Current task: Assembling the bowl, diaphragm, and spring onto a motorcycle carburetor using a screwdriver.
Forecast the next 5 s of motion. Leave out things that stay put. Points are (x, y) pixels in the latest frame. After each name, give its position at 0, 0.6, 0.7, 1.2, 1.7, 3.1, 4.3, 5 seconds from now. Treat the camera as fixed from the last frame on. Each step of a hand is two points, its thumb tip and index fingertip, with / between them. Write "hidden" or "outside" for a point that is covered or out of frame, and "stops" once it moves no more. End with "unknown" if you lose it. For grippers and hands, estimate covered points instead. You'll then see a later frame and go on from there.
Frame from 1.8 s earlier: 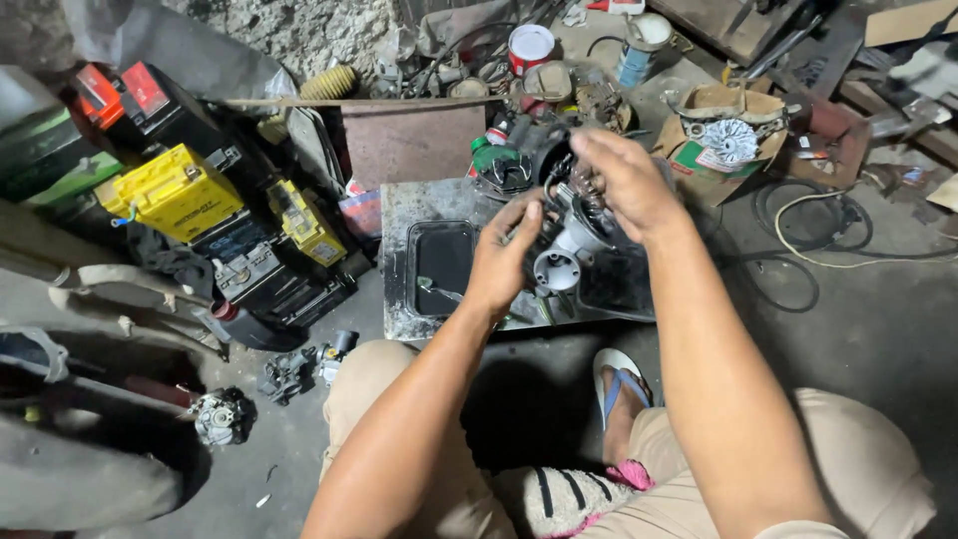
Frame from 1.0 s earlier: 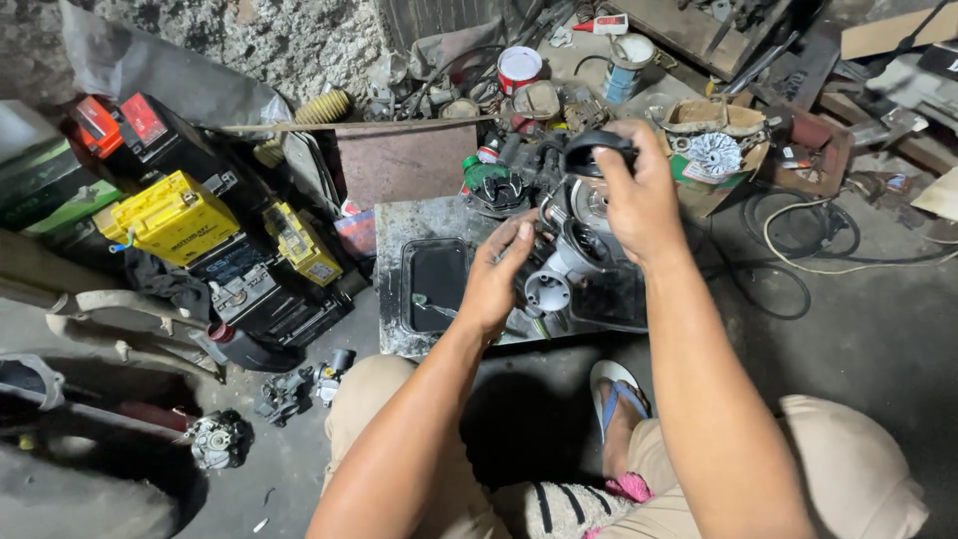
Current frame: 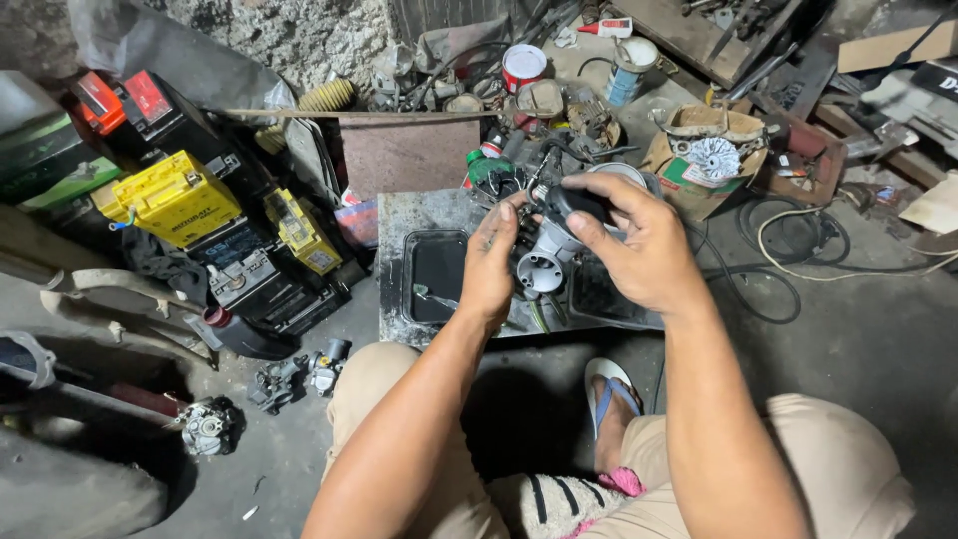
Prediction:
silver motorcycle carburetor: (545, 244) (542, 246) (541, 248) (537, 243) (523, 195) (521, 193) (503, 190) (487, 188)
black round diaphragm cover: (579, 205) (582, 217) (584, 220) (582, 227) (576, 203) (545, 210) (541, 209) (527, 200)
left hand: (507, 203)/(531, 195) (504, 201)/(527, 191) (509, 205)/(528, 192) (515, 217)/(522, 184) (525, 197)/(490, 172) (552, 210)/(475, 190) (554, 222)/(473, 166) (536, 212)/(458, 161)
right hand: (569, 216)/(566, 183) (574, 231)/(565, 192) (575, 239)/(567, 186) (566, 261)/(563, 190) (554, 238)/(568, 147) (578, 271)/(586, 249) (565, 180)/(570, 194) (579, 185)/(569, 232)

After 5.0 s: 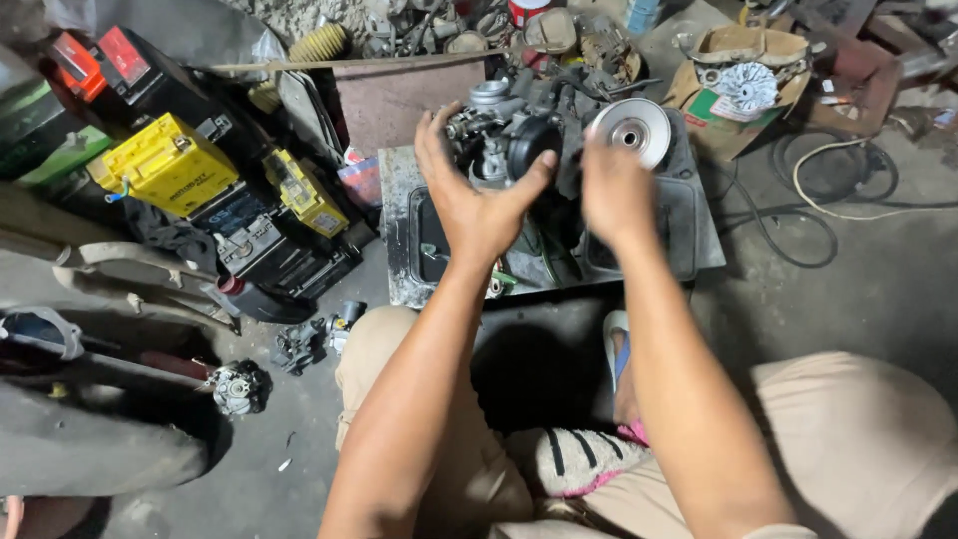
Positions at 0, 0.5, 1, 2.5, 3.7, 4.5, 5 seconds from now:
silver motorcycle carburetor: (488, 138) (479, 139) (463, 132) (449, 127) (450, 135) (450, 132) (458, 137)
black round diaphragm cover: (533, 150) (519, 148) (505, 139) (502, 141) (502, 150) (502, 145) (509, 150)
screwdriver with stars-and-stripes handle: hidden hidden (613, 109) (628, 168) (678, 173) (641, 178) (660, 171)
left hand: (543, 162)/(455, 109) (532, 160)/(443, 116) (523, 150)/(430, 109) (512, 156)/(410, 99) (506, 168)/(418, 99) (508, 168)/(422, 102) (511, 168)/(430, 103)
right hand: (592, 130)/(582, 183) (501, 246)/(514, 254) (628, 174)/(639, 142) (691, 170)/(693, 156) (658, 194)/(679, 164) (686, 172)/(661, 177) (638, 186)/(638, 187)

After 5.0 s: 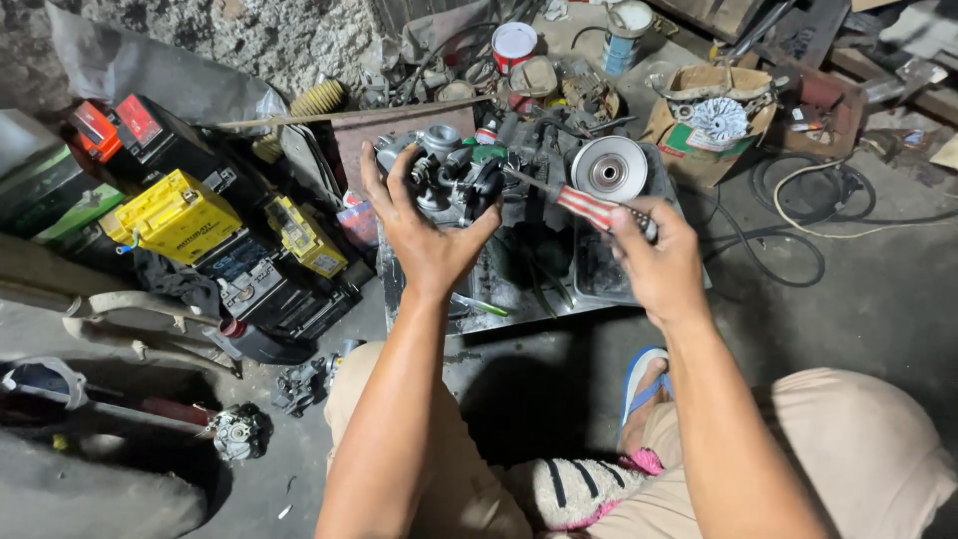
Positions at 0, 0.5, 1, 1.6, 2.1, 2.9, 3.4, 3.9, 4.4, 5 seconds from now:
silver motorcycle carburetor: (439, 177) (428, 167) (423, 172) (435, 179) (427, 189) (448, 197) (466, 215) (457, 200) (447, 194) (444, 191)
black round diaphragm cover: (486, 186) (475, 178) (472, 182) (482, 186) (445, 179) (432, 167) (456, 181) (463, 168) stops
screwdriver with stars-and-stripes handle: (582, 205) (568, 192) (561, 207) (546, 236) (548, 256) (492, 275) (492, 275) hidden hidden hidden
left hand: (491, 202)/(410, 148) (483, 197)/(396, 144) (476, 200)/(389, 148) (488, 210)/(406, 156) (444, 174)/(416, 188) (396, 166)/(442, 169) (413, 182)/(456, 191) (431, 186)/(422, 195) (430, 190)/(405, 183) (432, 192)/(405, 185)
right hand: (612, 211)/(613, 212) (598, 227)/(597, 221) (608, 216)/(632, 195) (615, 225)/(615, 213) (536, 267)/(546, 261) (534, 267)/(537, 267) (625, 246)/(615, 237) (540, 205)/(542, 193) (480, 193)/(483, 194) (473, 196)/(474, 198)

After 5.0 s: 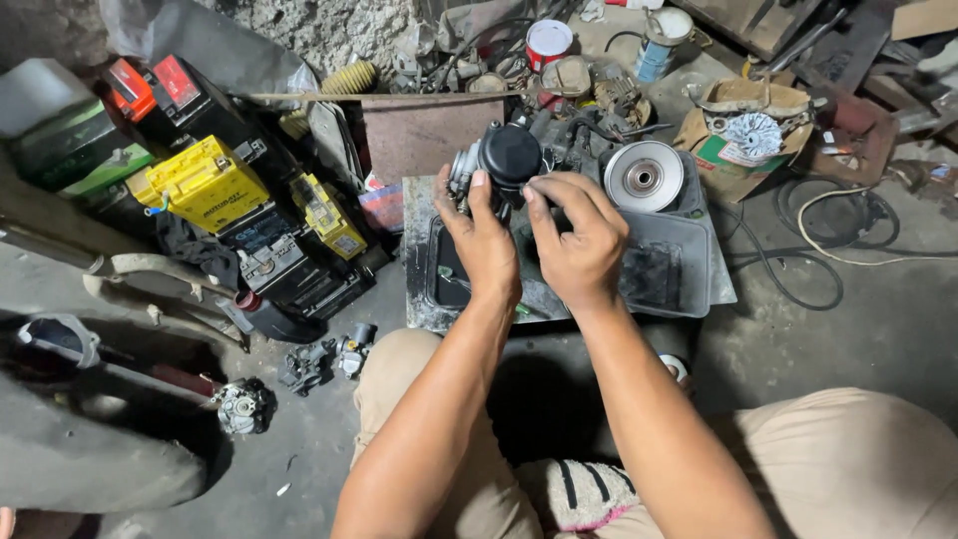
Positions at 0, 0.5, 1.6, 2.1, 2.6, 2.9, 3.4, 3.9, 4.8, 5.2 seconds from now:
silver motorcycle carburetor: (491, 177) (484, 187) (463, 167) (470, 172) (477, 171) (473, 167) (479, 166) (493, 164) (496, 159) (495, 167)
black round diaphragm cover: (510, 153) (493, 154) (502, 156) (509, 162) (519, 171) (516, 168) (523, 169) (536, 173) (536, 162) (440, 131)
screwdriver with stars-and-stripes handle: hidden hidden (636, 204) (606, 220) (607, 215) (620, 221) (615, 211) (637, 219) (637, 227) (658, 238)
left hand: (481, 176)/(449, 168) (455, 163)/(443, 169) (497, 163)/(444, 148) (505, 169)/(450, 154) (525, 179)/(447, 149) (524, 181)/(441, 146) (527, 183)/(444, 138) (542, 188)/(456, 134) (536, 176)/(469, 140) (422, 143)/(486, 155)
right hand: (529, 182)/(530, 184) (553, 204)/(550, 188) (659, 224)/(674, 199) (635, 229)/(641, 202) (629, 233)/(638, 184) (645, 228)/(659, 217) (649, 181)/(673, 186) (679, 205)/(693, 204) (667, 218)/(669, 227) (638, 243)/(655, 245)

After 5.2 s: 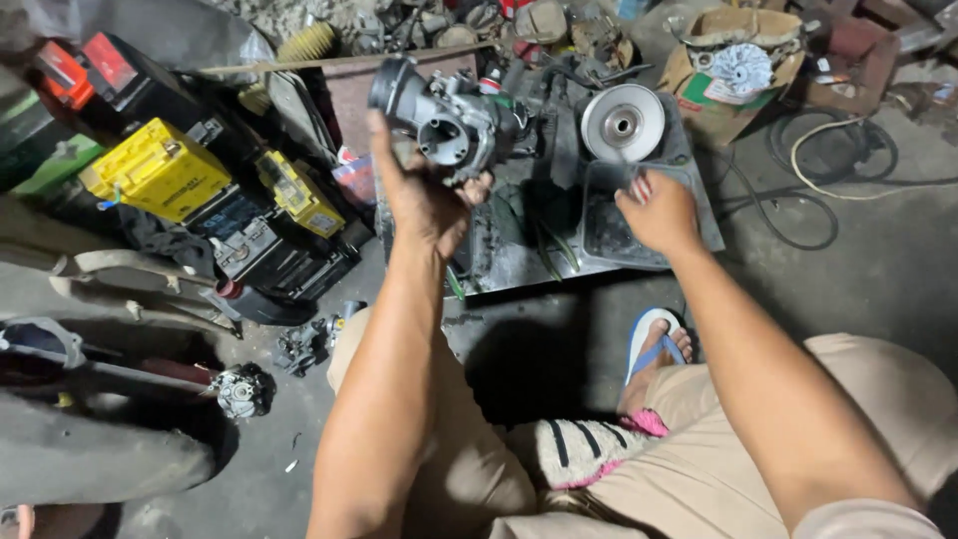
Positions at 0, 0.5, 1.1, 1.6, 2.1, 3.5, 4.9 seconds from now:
silver motorcycle carburetor: (452, 126) (463, 129) (467, 140) (448, 127) (446, 130) (456, 145) (457, 160)
black round diaphragm cover: (388, 90) (401, 98) (407, 111) (381, 119) (381, 120) (397, 147) (409, 153)
screwdriver with stars-and-stripes handle: (639, 189) (611, 213) (654, 181) (598, 207) (541, 152) (491, 120) (487, 145)
small metal screw: hidden hidden hidden (528, 195) (480, 139) hidden hidden
left hand: (364, 105)/(445, 114) (400, 109)/(469, 127) (432, 118)/(460, 121) (423, 109)/(442, 120) (412, 110)/(453, 131) (431, 123)/(457, 141) (431, 129)/(472, 143)
right hand: (621, 196)/(638, 197) (603, 223)/(612, 213) (627, 183)/(638, 183) (539, 201)/(550, 191) (502, 144)/(504, 136) (481, 143)/(499, 148) (477, 153)/(482, 130)

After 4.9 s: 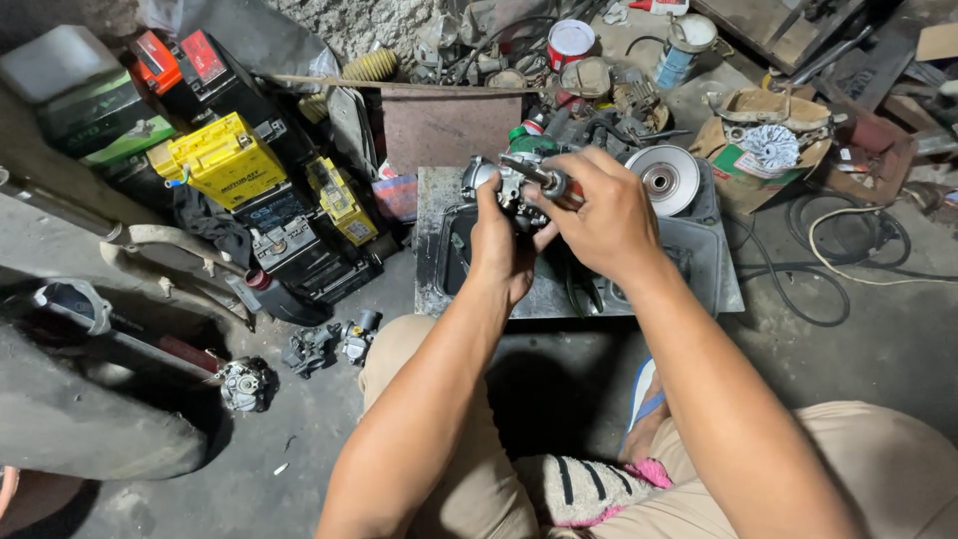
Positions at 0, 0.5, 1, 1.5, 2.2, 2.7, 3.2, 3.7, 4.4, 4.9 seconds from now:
silver motorcycle carburetor: (515, 190) (518, 180) (506, 178) (512, 178) (497, 175) (502, 180) (501, 181) (501, 181) (498, 181) (493, 184)
black round diaphragm cover: (472, 178) (463, 172) (457, 175) (457, 173) (442, 172) (453, 175) (450, 172) (449, 170) (444, 171) (439, 176)
screwdriver with stars-and-stripes handle: (548, 181) (608, 169) (607, 234) (605, 229) (617, 217) (614, 229) (609, 231) (608, 238) (610, 230) (599, 230)
left hand: (499, 159)/(528, 178) (481, 153)/(516, 168) (489, 152)/(513, 171) (504, 156)/(516, 182) (494, 157)/(499, 197) (502, 167)/(485, 200) (484, 165)/(481, 193) (484, 161)/(486, 189) (483, 163)/(479, 191) (480, 166)/(477, 196)
right hand: (537, 187)/(545, 167) (592, 222)/(602, 176) (601, 253)/(597, 214) (612, 258)/(608, 212) (666, 224)/(691, 202) (689, 231)/(676, 220) (692, 232)/(664, 230) (687, 231)/(652, 242) (655, 241)/(669, 231) (643, 251)/(656, 225)

